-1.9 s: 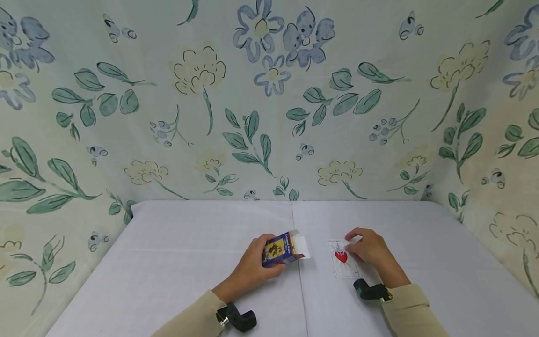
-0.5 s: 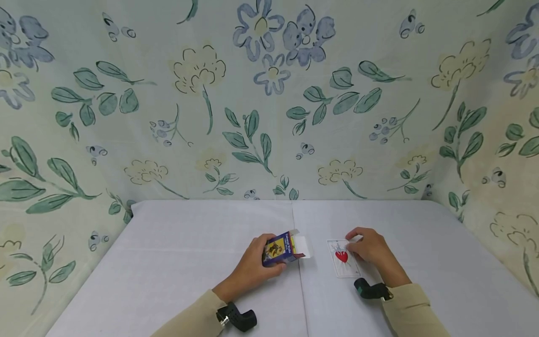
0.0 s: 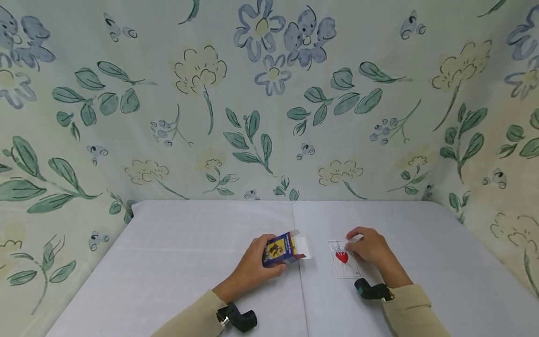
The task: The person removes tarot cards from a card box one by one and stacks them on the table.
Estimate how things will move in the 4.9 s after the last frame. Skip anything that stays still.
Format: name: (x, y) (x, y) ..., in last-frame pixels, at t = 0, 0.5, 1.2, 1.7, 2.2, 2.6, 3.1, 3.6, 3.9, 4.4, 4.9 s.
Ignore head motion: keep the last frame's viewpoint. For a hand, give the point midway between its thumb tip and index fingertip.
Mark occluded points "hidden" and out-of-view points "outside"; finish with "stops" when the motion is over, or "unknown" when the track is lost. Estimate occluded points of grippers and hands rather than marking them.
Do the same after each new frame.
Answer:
right hand: (353, 244) (341, 235) (319, 236) (310, 241) (305, 247) (302, 245) (301, 246) (303, 246) (305, 245) (308, 242) (311, 238)

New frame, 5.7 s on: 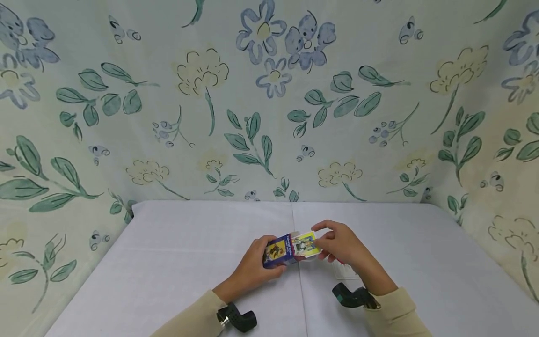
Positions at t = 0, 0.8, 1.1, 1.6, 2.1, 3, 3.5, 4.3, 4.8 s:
yellow and gray tarot card: (305, 245) (308, 243) (308, 243) (311, 242) (314, 241) (322, 242) (327, 237) (335, 232) (335, 234)
right hand: (317, 237) (322, 234) (322, 234) (328, 232) (334, 232) (343, 233) (348, 230) (356, 226) (357, 228)

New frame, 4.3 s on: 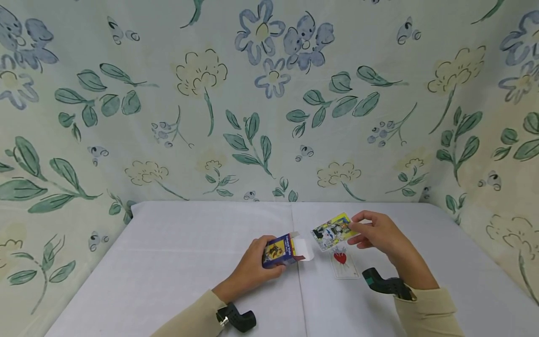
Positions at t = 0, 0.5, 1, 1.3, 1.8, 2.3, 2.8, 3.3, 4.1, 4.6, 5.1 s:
yellow and gray tarot card: (334, 232) (334, 234) (336, 232) (340, 235) (344, 238) (349, 241) (353, 245) (352, 245) (350, 249) stops
right hand: (355, 226) (356, 228) (357, 230) (359, 229) (360, 228) (358, 227) (358, 228) (361, 232) (363, 237) (360, 240) (357, 242)

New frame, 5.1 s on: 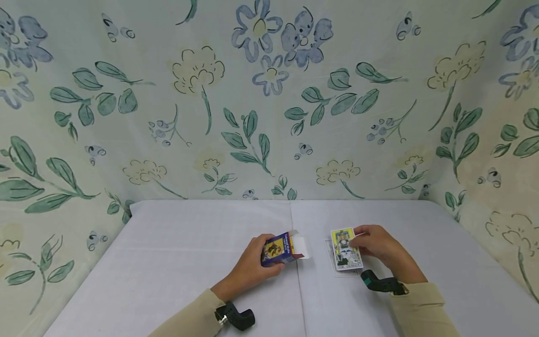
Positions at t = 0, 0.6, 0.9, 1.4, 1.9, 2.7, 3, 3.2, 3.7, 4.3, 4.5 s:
right hand: (357, 240) (351, 245) (350, 245) (352, 247) (354, 250) (355, 252) (355, 252) (355, 251) (355, 250) (347, 241) (341, 237)

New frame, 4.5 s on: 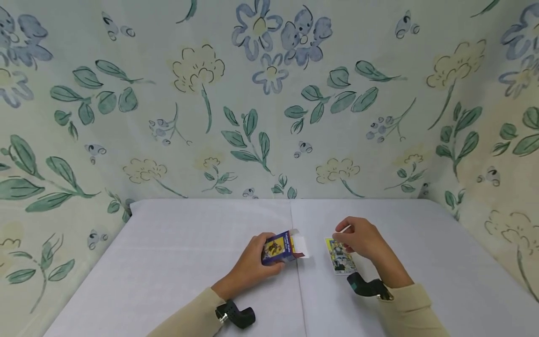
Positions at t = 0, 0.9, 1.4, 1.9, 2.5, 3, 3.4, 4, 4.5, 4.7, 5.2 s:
right hand: (341, 235) (313, 237) (307, 240) (302, 246) (301, 246) (303, 245) (306, 243) (312, 240) (317, 237) (319, 236) (323, 234)

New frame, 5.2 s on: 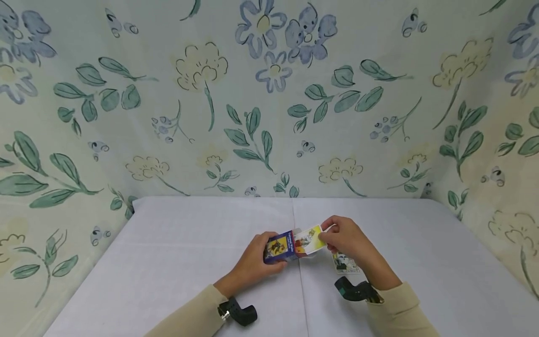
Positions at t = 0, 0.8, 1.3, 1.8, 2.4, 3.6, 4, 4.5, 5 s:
yellow and red tarot card: (309, 241) (312, 241) (317, 239) (321, 236) (325, 235) (333, 228) (333, 228) (335, 228) (340, 225)
right hand: (325, 233) (333, 231) (337, 229) (340, 227) (345, 225) (356, 219) (357, 219) stops

